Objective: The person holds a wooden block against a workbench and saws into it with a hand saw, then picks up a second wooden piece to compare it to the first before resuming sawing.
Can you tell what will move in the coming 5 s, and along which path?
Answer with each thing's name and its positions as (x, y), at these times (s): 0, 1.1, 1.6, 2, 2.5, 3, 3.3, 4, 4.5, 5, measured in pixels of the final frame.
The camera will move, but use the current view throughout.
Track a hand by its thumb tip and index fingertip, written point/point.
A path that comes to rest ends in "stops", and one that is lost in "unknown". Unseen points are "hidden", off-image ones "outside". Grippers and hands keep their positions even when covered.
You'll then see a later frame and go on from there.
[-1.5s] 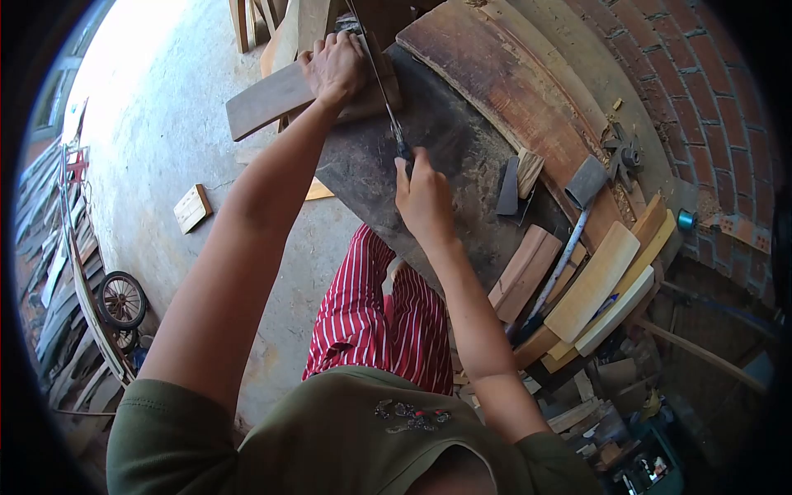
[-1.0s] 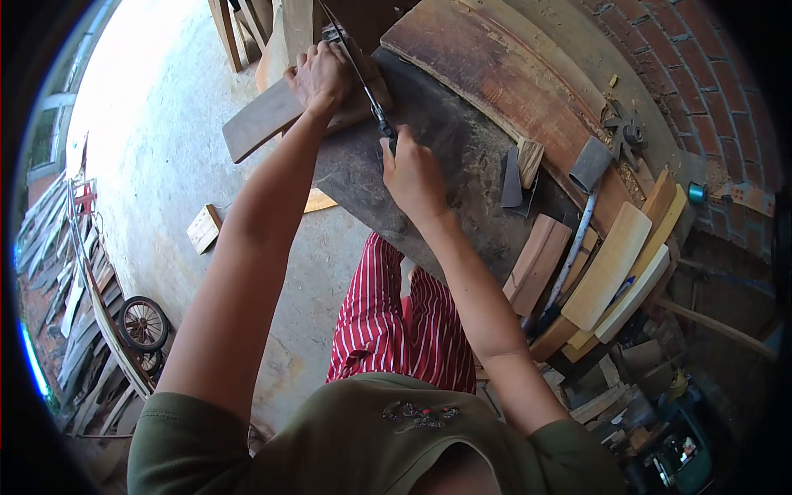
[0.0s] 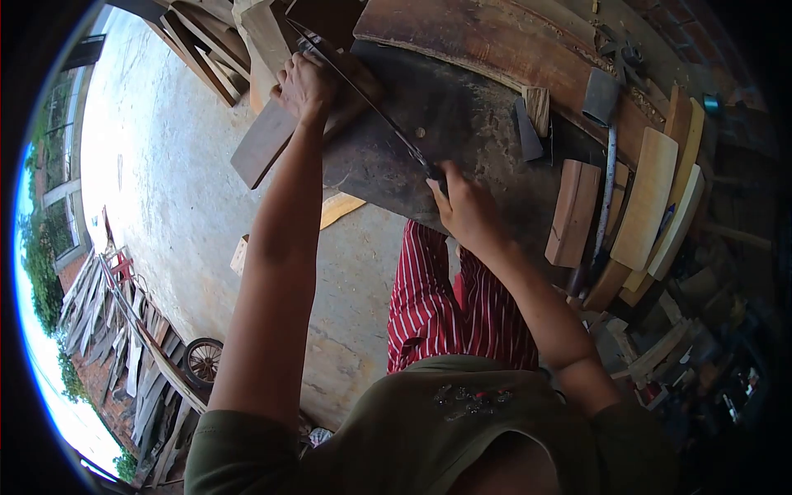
hand saw with black handle: (386, 120) (390, 119) (363, 87) (417, 156) (407, 140) (391, 121) (395, 126) (348, 74) (360, 82) (386, 114)
left hand: (311, 52)/(305, 59) (309, 52)/(303, 60) (321, 56)/(317, 60) (322, 55)/(315, 60) (322, 52)/(314, 59) (319, 51)/(312, 57) (321, 50)/(314, 57) (316, 53)/(314, 59) (323, 56)/(321, 62) (308, 50)/(309, 59)
right hand: (432, 185)/(439, 172) (438, 188)/(447, 181) (398, 136)/(411, 133) (464, 223)/(469, 209) (451, 209)/(457, 194) (438, 182)/(445, 171) (444, 198)/(450, 185) (387, 129)/(399, 125) (393, 127)/(404, 123) (426, 174)/(434, 163)

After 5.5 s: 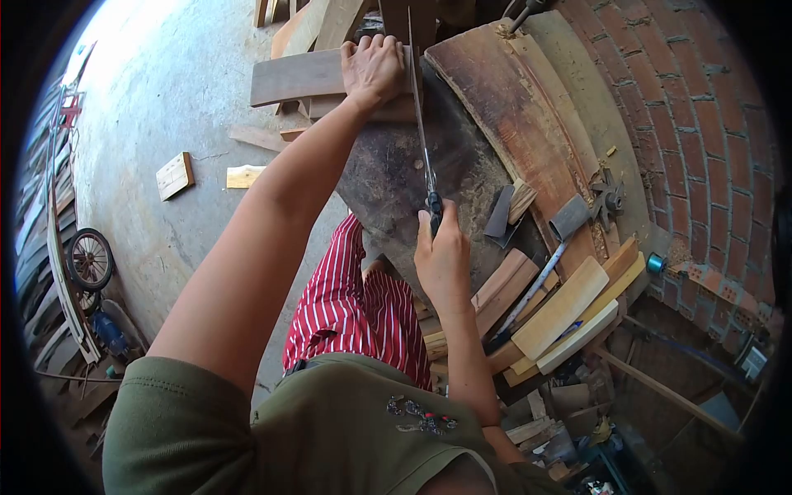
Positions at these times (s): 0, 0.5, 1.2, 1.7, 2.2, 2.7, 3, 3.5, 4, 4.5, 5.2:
hand saw with black handle: (423, 146) (421, 150) (418, 147) (422, 104) (423, 84) (543, 205) (525, 167) (527, 150) stops
flat brown wooden board with saw cuts: (329, 73) (328, 71) (331, 72) (339, 77) (328, 83) (330, 78) (339, 78) (293, 97) (308, 111) (284, 162) (304, 208)
left hand: (400, 44)/(391, 44) (397, 41)/(389, 42) (397, 40)/(389, 39) (411, 55)/(404, 55) (401, 54)/(394, 51) (419, 69)/(404, 49) (378, 108)/(392, 45) (302, 118)/(293, 59) (338, 130)/(342, 70) (338, 177)/(333, 143) (342, 235)/(302, 133)
right hand: (426, 210)/(435, 206) (419, 224)/(429, 221) (416, 217)/(426, 214) (414, 158)/(424, 161) (423, 147)/(431, 140) (488, 246)/(510, 240) (492, 201)/(519, 200) (403, 131)/(440, 113) (425, 126)/(442, 108) (384, 193)/(387, 153) (433, 211)/(407, 180)

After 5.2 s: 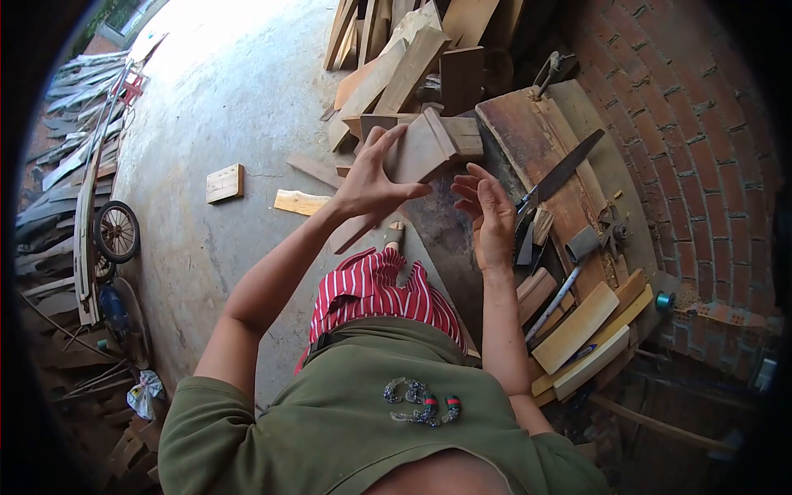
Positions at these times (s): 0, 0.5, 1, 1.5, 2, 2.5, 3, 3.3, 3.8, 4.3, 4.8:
hand saw with black handle: (547, 187) (547, 187) (547, 187) (547, 187) (547, 187) (546, 187) (545, 189) (569, 206) (471, 171) (463, 168) (463, 162)
flat brown wooden board with saw cuts: (398, 173) (401, 161) (416, 119) (394, 65) (408, 119) (414, 133) (398, 134) (397, 132) (397, 134) (398, 134) (394, 126)
left hand: (425, 192)/(405, 128) (433, 148)/(444, 131) (452, 97)/(402, 62) (360, 40)/(435, 39) (444, 142)/(458, 102) (445, 160)/(462, 110) (438, 159)/(439, 107) (444, 157)/(436, 104) (446, 125)/(440, 106) (449, 129)/(443, 108) (448, 109)/(438, 98)
right hand: (487, 181)/(469, 167) (486, 169)/(471, 164) (427, 155)/(432, 142) (395, 167)/(413, 130) (508, 221)/(531, 209) (498, 225)/(526, 215) (505, 227)/(530, 219) (547, 227)/(554, 232) (470, 220)/(471, 225) (465, 215)/(468, 217) (464, 200)/(469, 201)

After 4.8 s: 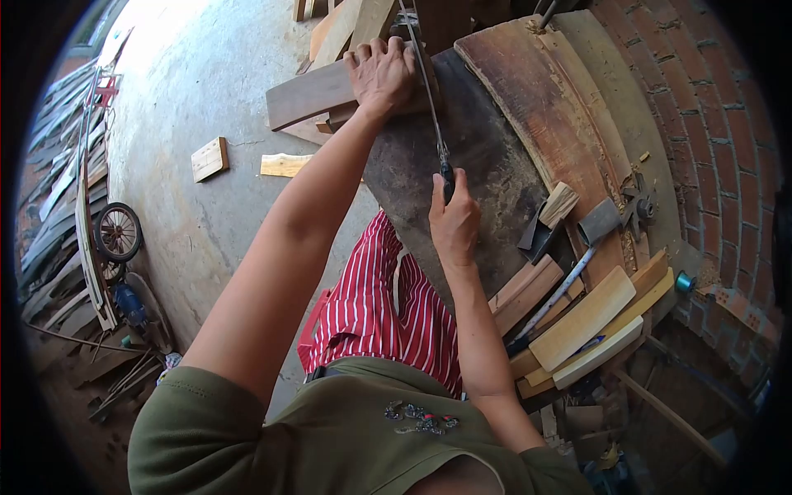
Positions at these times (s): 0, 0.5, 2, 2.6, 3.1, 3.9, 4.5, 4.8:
hand saw with black handle: (437, 121) (433, 112) (434, 135) (438, 140) (430, 95) (431, 107) (427, 143) (423, 106)
right hand: (438, 177)/(446, 175) (439, 172)/(447, 169) (442, 208)/(450, 200) (442, 204)/(449, 199) (436, 154)/(443, 154) (436, 157)/(442, 159) (437, 218)/(445, 211) (431, 163)/(438, 161)

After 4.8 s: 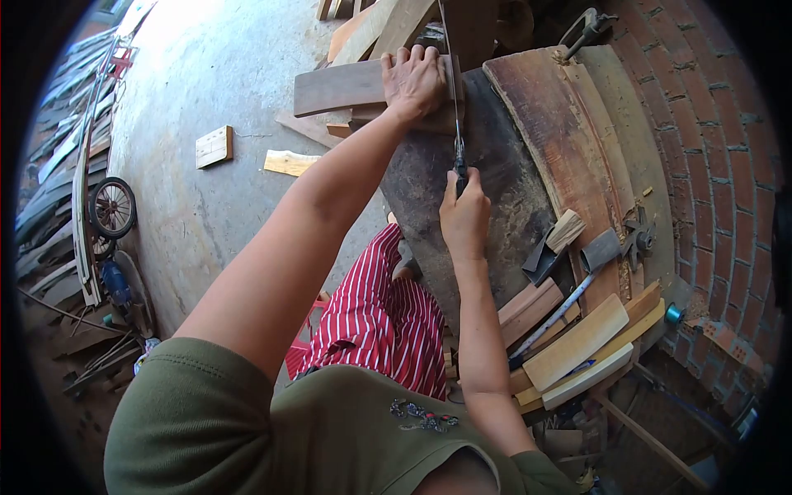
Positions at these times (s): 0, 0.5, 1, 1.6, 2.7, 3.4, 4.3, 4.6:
hand saw with black handle: (457, 121) (460, 126) (457, 157) (456, 180) (459, 102) (460, 103) (462, 99) (468, 164)
right hand: (452, 178)/(458, 177) (453, 183)/(457, 188) (449, 227)/(455, 226) (451, 258)/(459, 251) (458, 153)/(464, 156) (454, 153)/(465, 154) (461, 155)/(470, 158) (466, 240)/(474, 240)

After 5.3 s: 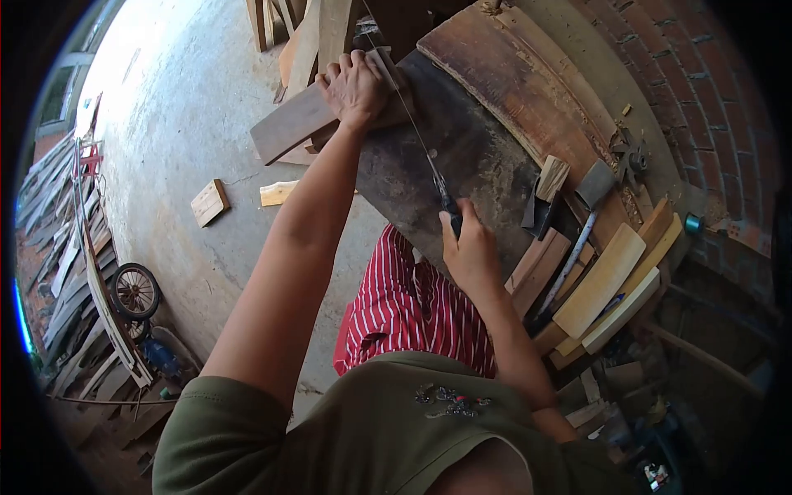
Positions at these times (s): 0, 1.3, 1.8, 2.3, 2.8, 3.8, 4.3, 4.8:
hand saw with black handle: (421, 141) (431, 157) (432, 152) (408, 121) (393, 97) (397, 109) (417, 149) (428, 160)
right hand: (444, 215)/(451, 208) (456, 238)/(464, 235) (451, 220)/(458, 220) (430, 181)/(439, 180) (409, 143)/(419, 142) (415, 162)/(424, 160) (438, 221)/(444, 216) (443, 225)/(449, 220)

